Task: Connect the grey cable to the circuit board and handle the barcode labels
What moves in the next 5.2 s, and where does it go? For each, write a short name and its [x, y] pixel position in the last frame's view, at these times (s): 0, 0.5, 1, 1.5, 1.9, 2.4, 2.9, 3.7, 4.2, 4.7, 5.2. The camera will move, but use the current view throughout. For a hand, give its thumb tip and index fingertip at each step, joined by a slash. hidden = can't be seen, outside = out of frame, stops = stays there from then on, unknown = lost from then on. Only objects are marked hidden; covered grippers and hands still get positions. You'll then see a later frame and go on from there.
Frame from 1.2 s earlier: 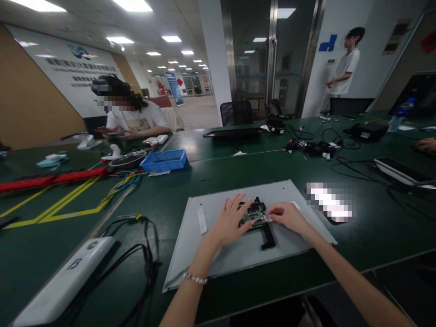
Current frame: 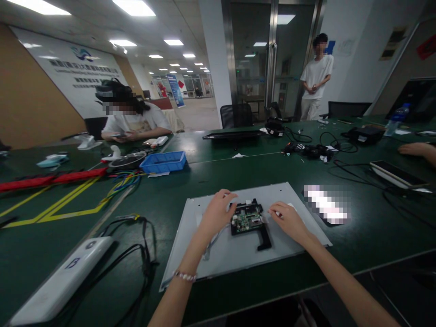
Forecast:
long white tape strip: [199, 220] [200, 223] [195, 205] [213, 242] [211, 238] [208, 233] [214, 239] [213, 238] [211, 235] [204, 226] [204, 226]
short white tape strip: [266, 215] [266, 215] [267, 215] [263, 220] [264, 221] [264, 221] [264, 221] [264, 221] [265, 221] [264, 221] [276, 214]
left hand: [236, 203]/[239, 198] [202, 214]/[203, 208] [194, 205]/[194, 204] [210, 228]/[211, 225] [205, 235]/[206, 222] [211, 245]/[213, 237] [215, 243]/[211, 232] [226, 254]/[224, 240] [218, 252]/[222, 250] [205, 233]/[209, 234] [225, 225]/[226, 224]
right hand: [272, 212]/[268, 215] [272, 213]/[268, 217] [273, 214]/[268, 217] [265, 217]/[259, 218] [217, 275]/[214, 247] [215, 296]/[215, 250] [212, 305]/[216, 257] [282, 224]/[274, 213] [273, 226]/[265, 218] [270, 227]/[263, 220] [283, 214]/[277, 213]

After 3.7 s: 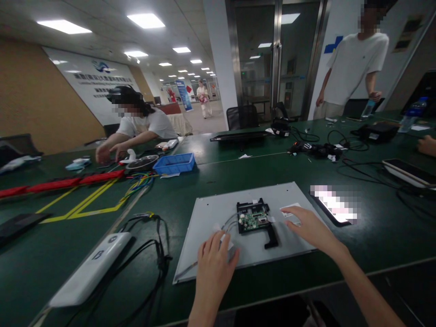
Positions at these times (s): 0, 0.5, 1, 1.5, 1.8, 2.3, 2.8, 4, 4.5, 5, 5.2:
long white tape strip: [221, 234] [219, 231] [213, 223] [212, 223] [212, 224] [212, 224] [212, 224] hidden [216, 226] [208, 218] [209, 217]
small white tape piece: [255, 201] [255, 201] [255, 201] [255, 201] [254, 201] [250, 200] [256, 190] [272, 194] stops
short white tape strip: [270, 219] [271, 219] [271, 219] [283, 212] stops
left hand: [234, 249]/[232, 236] [227, 247]/[230, 245] [214, 229]/[218, 230] [233, 221]/[233, 221] [251, 204]/[250, 204] [248, 200]/[249, 198] [255, 195]/[256, 196] [222, 218]/[217, 205] [210, 215]/[207, 206] [201, 212]/[207, 206] [217, 203]/[216, 193]
right hand: [288, 221]/[280, 211] [279, 223]/[272, 216] [276, 225]/[270, 218] [289, 212]/[283, 211] [290, 216]/[282, 210] [289, 213]/[282, 211] [290, 212]/[283, 210] [286, 214]/[280, 209] [287, 213]/[282, 208] [289, 211]/[283, 206] [290, 210]/[284, 201]

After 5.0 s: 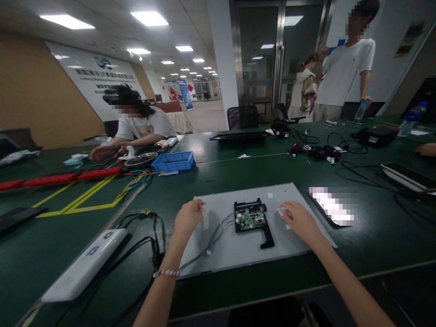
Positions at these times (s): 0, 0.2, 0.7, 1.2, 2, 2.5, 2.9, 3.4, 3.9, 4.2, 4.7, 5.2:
short white tape strip: [280, 211] [281, 211] hidden hidden hidden [295, 207] stops
left hand: [198, 211]/[204, 205] [215, 202]/[214, 192] [248, 204]/[242, 193] [250, 207]/[245, 195] [242, 229]/[237, 197] [238, 233]/[239, 199] stops
right hand: [286, 213]/[280, 207] [287, 211]/[281, 202] [283, 210]/[279, 197] [272, 196]/[270, 199] [272, 198]/[270, 198] [266, 232]/[256, 198] [266, 223]/[258, 196] [275, 198]/[272, 198] [259, 197]/[258, 198] [247, 201]/[248, 203] [246, 203]/[246, 205] [246, 203]/[244, 205]

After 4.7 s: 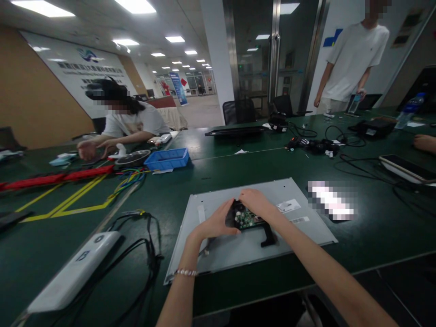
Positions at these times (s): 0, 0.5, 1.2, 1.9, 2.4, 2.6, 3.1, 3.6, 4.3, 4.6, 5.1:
long white tape strip: [202, 213] [202, 213] [202, 213] [202, 213] [202, 213] [202, 213] [202, 213] [202, 213] [204, 221] [208, 216] [217, 235]
short white tape strip: [294, 203] [294, 203] [294, 203] [283, 203] [280, 206] [272, 210] [269, 214] stops
left hand: [238, 233]/[235, 199] [237, 234]/[235, 199] [237, 233]/[234, 199] [242, 226]/[238, 195] [247, 216]/[247, 196] [255, 215]/[260, 200] [266, 223]/[272, 219] [255, 214]/[260, 207] [201, 211]/[205, 208] [200, 205]/[202, 206] [212, 224]/[213, 225]
right hand: [244, 200]/[244, 203] [244, 200]/[242, 202] [249, 197]/[243, 193] [287, 205]/[282, 198] [284, 205]/[282, 205] [276, 209]/[274, 208] [269, 213]/[269, 212] [273, 208]/[269, 208] [273, 210]/[268, 211] [274, 205]/[270, 206] [227, 271]/[220, 242]

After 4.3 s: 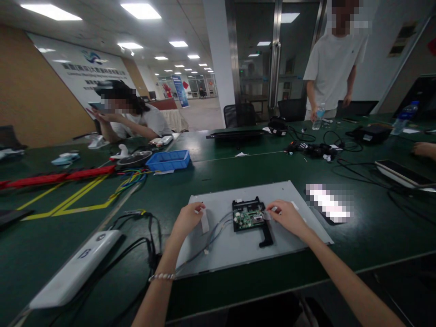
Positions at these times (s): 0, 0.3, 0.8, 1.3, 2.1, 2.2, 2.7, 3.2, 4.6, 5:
long white tape strip: [204, 221] [209, 216] [217, 234] [214, 228] [215, 231] [221, 235] [215, 220] [210, 213] stops
left hand: [202, 212]/[205, 209] [202, 205]/[203, 207] [212, 224]/[213, 225] [215, 239]/[219, 234] [217, 235]/[216, 229] [223, 238]/[222, 230] [214, 240]/[222, 233] [210, 232]/[218, 227] [241, 192]/[243, 193] [250, 192]/[251, 193]
right hand: [271, 212]/[267, 213] [273, 207]/[268, 207] [226, 269]/[220, 241] [219, 282]/[216, 244] [251, 251]/[242, 239] [269, 224]/[261, 218] [282, 214]/[276, 203] [280, 216]/[274, 210] [283, 212]/[276, 208] [288, 209]/[281, 206]

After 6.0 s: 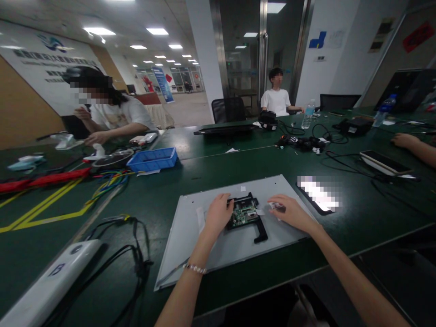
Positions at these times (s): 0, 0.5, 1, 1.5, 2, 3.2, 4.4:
right hand: [273, 211]/[267, 204] [271, 209]/[265, 209] [269, 212]/[262, 210] [284, 200]/[278, 196] [243, 193]/[242, 185] [273, 195]/[268, 191] [269, 196]/[266, 194]

